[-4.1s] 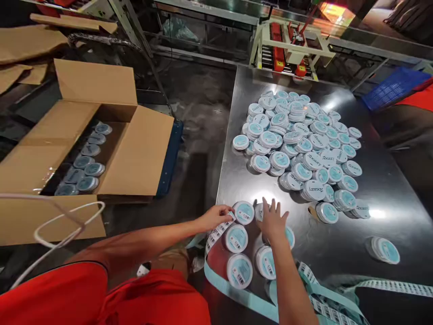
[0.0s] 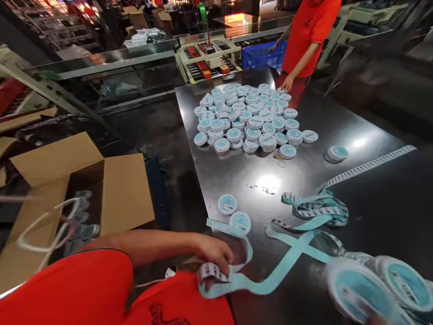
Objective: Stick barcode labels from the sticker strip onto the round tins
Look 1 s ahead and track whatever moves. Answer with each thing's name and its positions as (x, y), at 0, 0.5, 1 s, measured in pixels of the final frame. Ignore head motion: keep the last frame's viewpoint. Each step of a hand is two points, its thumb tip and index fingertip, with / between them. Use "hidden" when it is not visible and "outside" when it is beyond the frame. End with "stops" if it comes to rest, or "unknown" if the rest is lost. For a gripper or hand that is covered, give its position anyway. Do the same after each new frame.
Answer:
barcode sticker strip with teal backing: (254, 286) (209, 221) hidden
round white and teal tin: (227, 204) (227, 204) (240, 227)
round white and teal tin: (239, 222) (244, 232) (252, 239)
left hand: (235, 286)/(227, 275) (215, 206)/(209, 207) unknown

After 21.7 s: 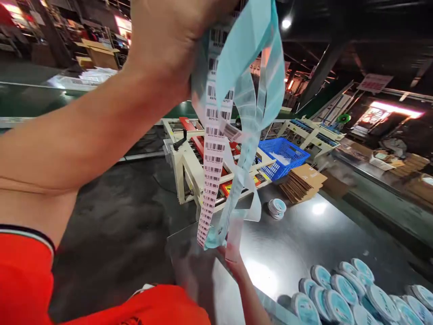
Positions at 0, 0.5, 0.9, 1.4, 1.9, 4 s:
barcode sticker strip with teal backing: hidden (231, 164) (293, 311) (265, 272) (262, 277) (256, 270)

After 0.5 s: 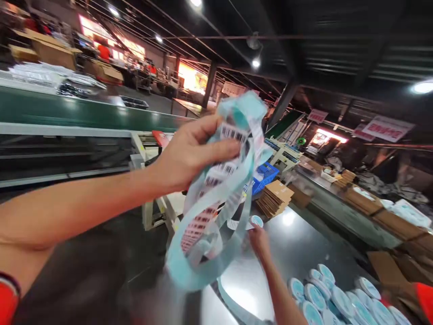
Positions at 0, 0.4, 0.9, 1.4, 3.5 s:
barcode sticker strip with teal backing: (216, 190) outside (250, 303) (248, 310) (242, 303)
left hand: (233, 153)/(239, 176) (229, 321)/(231, 323) (256, 299)/(244, 302) (260, 302)/(254, 302) (266, 289)/(266, 286)
right hand: (268, 218)/(269, 215) (402, 304)/(396, 288) outside (268, 319)/(266, 319) (272, 319)/(271, 305)

